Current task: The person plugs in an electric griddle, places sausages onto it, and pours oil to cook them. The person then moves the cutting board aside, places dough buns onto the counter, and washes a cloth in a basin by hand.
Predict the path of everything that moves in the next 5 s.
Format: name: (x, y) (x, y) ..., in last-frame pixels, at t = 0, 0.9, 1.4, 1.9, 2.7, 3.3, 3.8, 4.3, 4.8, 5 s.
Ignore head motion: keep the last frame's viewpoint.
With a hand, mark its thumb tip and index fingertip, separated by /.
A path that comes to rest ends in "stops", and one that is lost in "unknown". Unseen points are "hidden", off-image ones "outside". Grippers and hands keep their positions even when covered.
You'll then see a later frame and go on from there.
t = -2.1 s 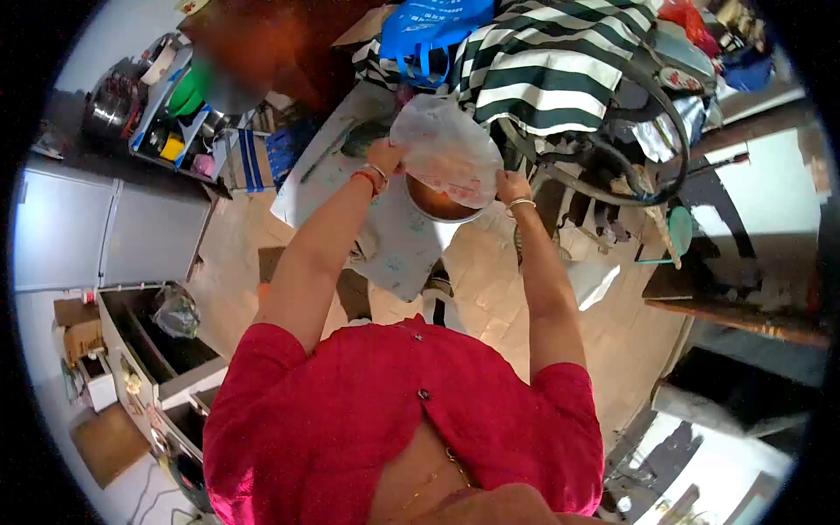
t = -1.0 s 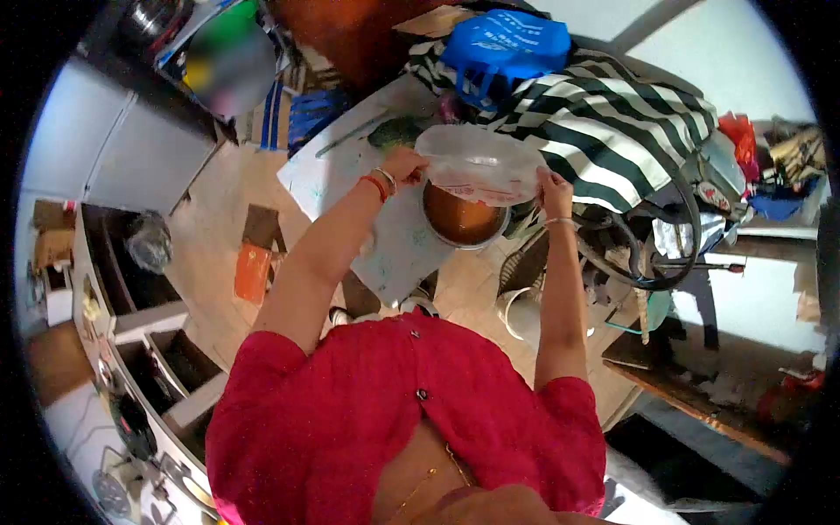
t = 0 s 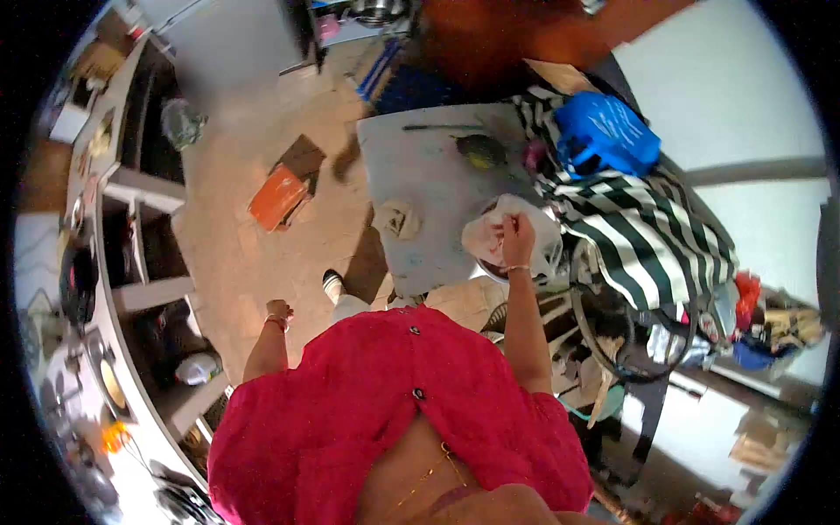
translucent plastic bag: (509, 238) (432, 167) hidden hidden hidden hidden hidden hidden hidden hidden
left hand: (286, 297)/(285, 301) (211, 338)/(215, 336) (220, 356)/(222, 354) (184, 326)/(189, 327) (119, 253)/(124, 252) (90, 144)/(88, 156) (100, 141)/(94, 152) (97, 137)/(90, 149) (97, 144)/(89, 162) (95, 158)/(90, 171)
right hand: (506, 214)/(506, 222) (276, 219)/(282, 221) (240, 206)/(247, 203) (185, 197)/(187, 197) (111, 131)/(114, 131) (101, 125)/(110, 117) (107, 120)/(114, 116) unknown

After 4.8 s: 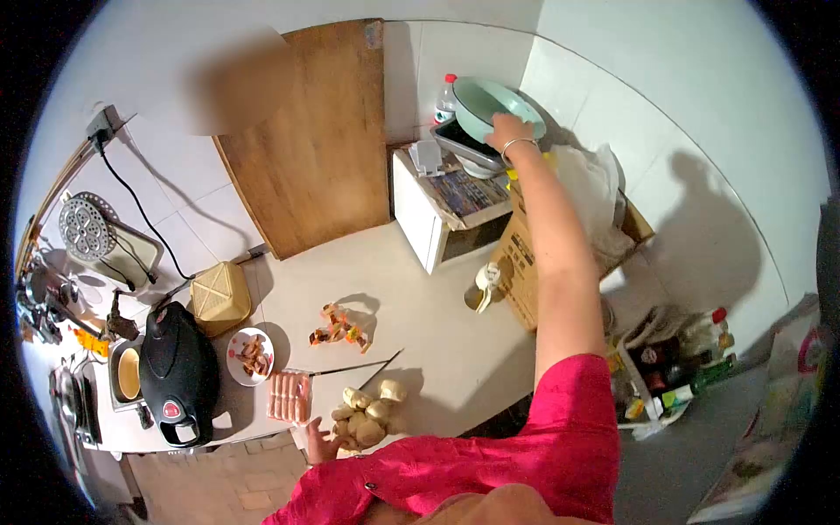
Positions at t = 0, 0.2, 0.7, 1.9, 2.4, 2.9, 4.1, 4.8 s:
pale green enamel basin: (496, 110) (496, 110) (435, 102) (195, 492) outside outside hidden hidden
left hand: (344, 437)/(318, 418) (323, 439)/(304, 426) (301, 397)/(298, 389) outside/(219, 521) outside outside unknown
right hand: (491, 135)/(497, 125) (489, 134)/(489, 129) (463, 169)/(462, 169) (188, 514)/(179, 512) (253, 452)/(252, 448) (210, 475)/(211, 475) (160, 491)/(162, 492) unknown

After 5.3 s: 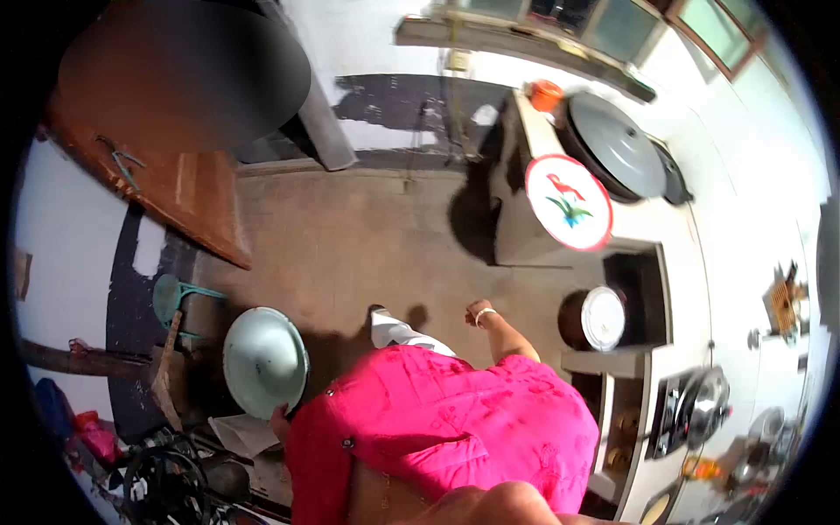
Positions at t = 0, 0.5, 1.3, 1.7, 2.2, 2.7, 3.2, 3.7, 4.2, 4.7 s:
pale green enamel basin: (265, 364) (191, 314) (129, 388) (108, 371) (100, 369) (119, 390) (115, 390) (126, 411) (152, 429) (191, 418)
beige cloth towel: hidden hidden hidden hidden (76, 335) (134, 396) (129, 390) (146, 399) (113, 366) (68, 355)
left hand: (283, 403)/(287, 399) (204, 345)/(208, 339) (147, 396)/(147, 402) (119, 368)/(122, 375) (112, 362)/(115, 370) (130, 376)/(135, 390) (134, 381)/(138, 397) (141, 398)/(142, 402) (168, 420)/(172, 433) (203, 400)/(205, 402)
right hand: (467, 318)/(467, 321) (339, 245)/(339, 250) unknown

